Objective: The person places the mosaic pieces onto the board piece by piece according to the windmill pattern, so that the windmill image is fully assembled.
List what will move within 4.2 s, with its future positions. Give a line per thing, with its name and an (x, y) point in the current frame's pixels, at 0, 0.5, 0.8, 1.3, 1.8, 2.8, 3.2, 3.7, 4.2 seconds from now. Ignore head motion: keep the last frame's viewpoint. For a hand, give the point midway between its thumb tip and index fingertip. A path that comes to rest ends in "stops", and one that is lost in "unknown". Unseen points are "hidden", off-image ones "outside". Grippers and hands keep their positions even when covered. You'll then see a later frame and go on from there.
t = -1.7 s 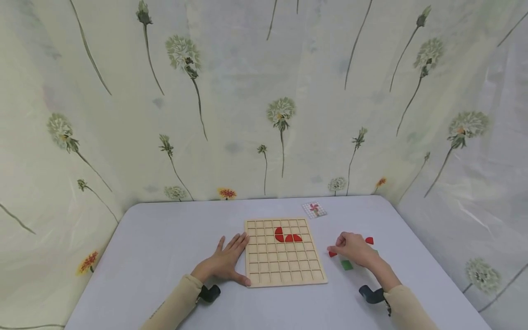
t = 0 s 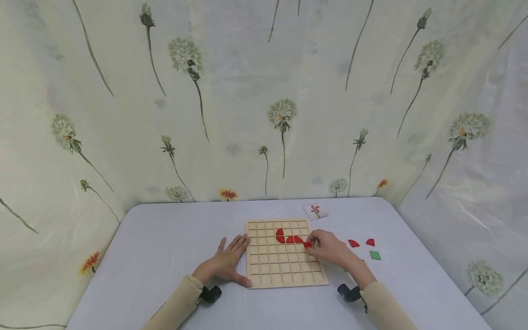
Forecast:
red quarter-circle mosaic piece: (308, 245) (281, 246) (273, 248) stops
right hand: (316, 244) (290, 245) (283, 246) (283, 244) (283, 244) (331, 241) (357, 239) stops

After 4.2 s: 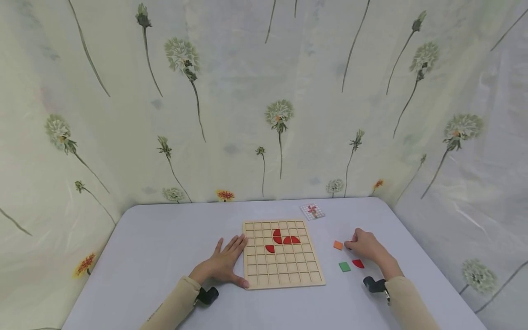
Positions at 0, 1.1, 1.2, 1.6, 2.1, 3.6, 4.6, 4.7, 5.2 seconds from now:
red quarter-circle mosaic piece: (348, 246) (349, 245) (349, 245) (350, 244) (349, 244) (302, 242) (281, 247) stops
right hand: (356, 242) (362, 230) (360, 232) (357, 240) (356, 242) (310, 240) (289, 246) stops

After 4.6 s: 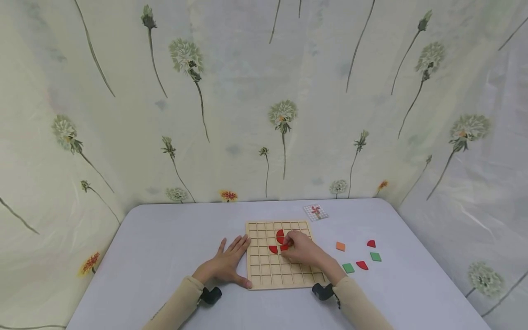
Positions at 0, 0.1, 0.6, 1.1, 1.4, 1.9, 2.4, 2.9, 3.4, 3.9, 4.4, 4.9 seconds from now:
red quarter-circle mosaic piece: (362, 265) (362, 265) (362, 265) (362, 265) (362, 265) (362, 265) (362, 265) (361, 262) (356, 256) (353, 253) stops
right hand: (292, 246) (292, 246) (291, 246) (292, 244) (303, 241) (336, 244) (366, 253) (367, 260) (363, 254) (360, 249) (363, 238) (359, 249)

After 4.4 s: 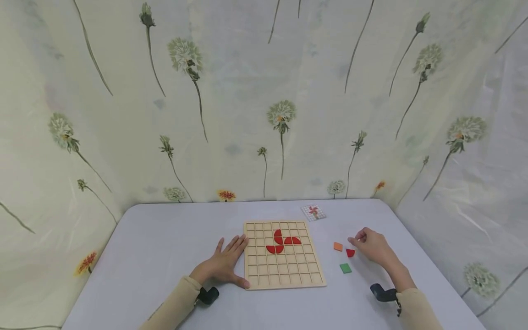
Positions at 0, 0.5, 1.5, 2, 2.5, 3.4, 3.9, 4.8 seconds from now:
red quarter-circle mosaic piece: (351, 253) (349, 252) (341, 246) (319, 243) (299, 246) (290, 248) stops
right hand: (360, 239) (356, 249) (346, 244) (325, 242) (306, 245) (298, 246) (297, 246) (333, 237)

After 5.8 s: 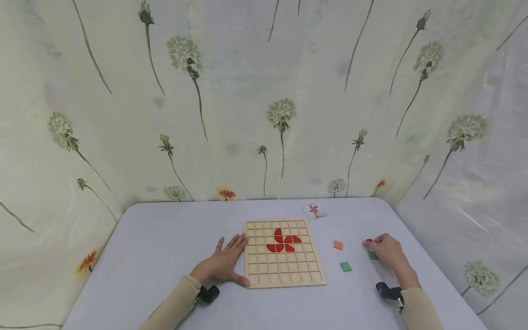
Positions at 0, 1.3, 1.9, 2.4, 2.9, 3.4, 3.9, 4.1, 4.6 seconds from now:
red quarter-circle mosaic piece: (369, 241) (359, 242) (357, 241) (357, 240) (347, 239) (315, 247) (296, 252) (293, 254) (292, 255)
right hand: (378, 240) (370, 232) (365, 240) (365, 240) (351, 238) (322, 245) (303, 251) (300, 253) (299, 252)

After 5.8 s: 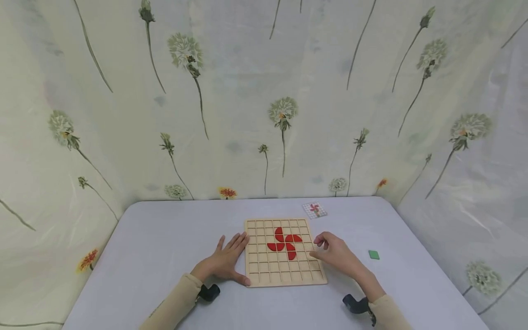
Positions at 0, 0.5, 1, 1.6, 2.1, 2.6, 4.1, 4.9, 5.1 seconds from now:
green square mosaic piece: (374, 255) (374, 255) (374, 255) (373, 254) (373, 254) (357, 246) (282, 256) stops
right hand: (321, 245) (359, 245) (379, 249) (382, 251) (381, 251) (364, 245) (290, 254) stops

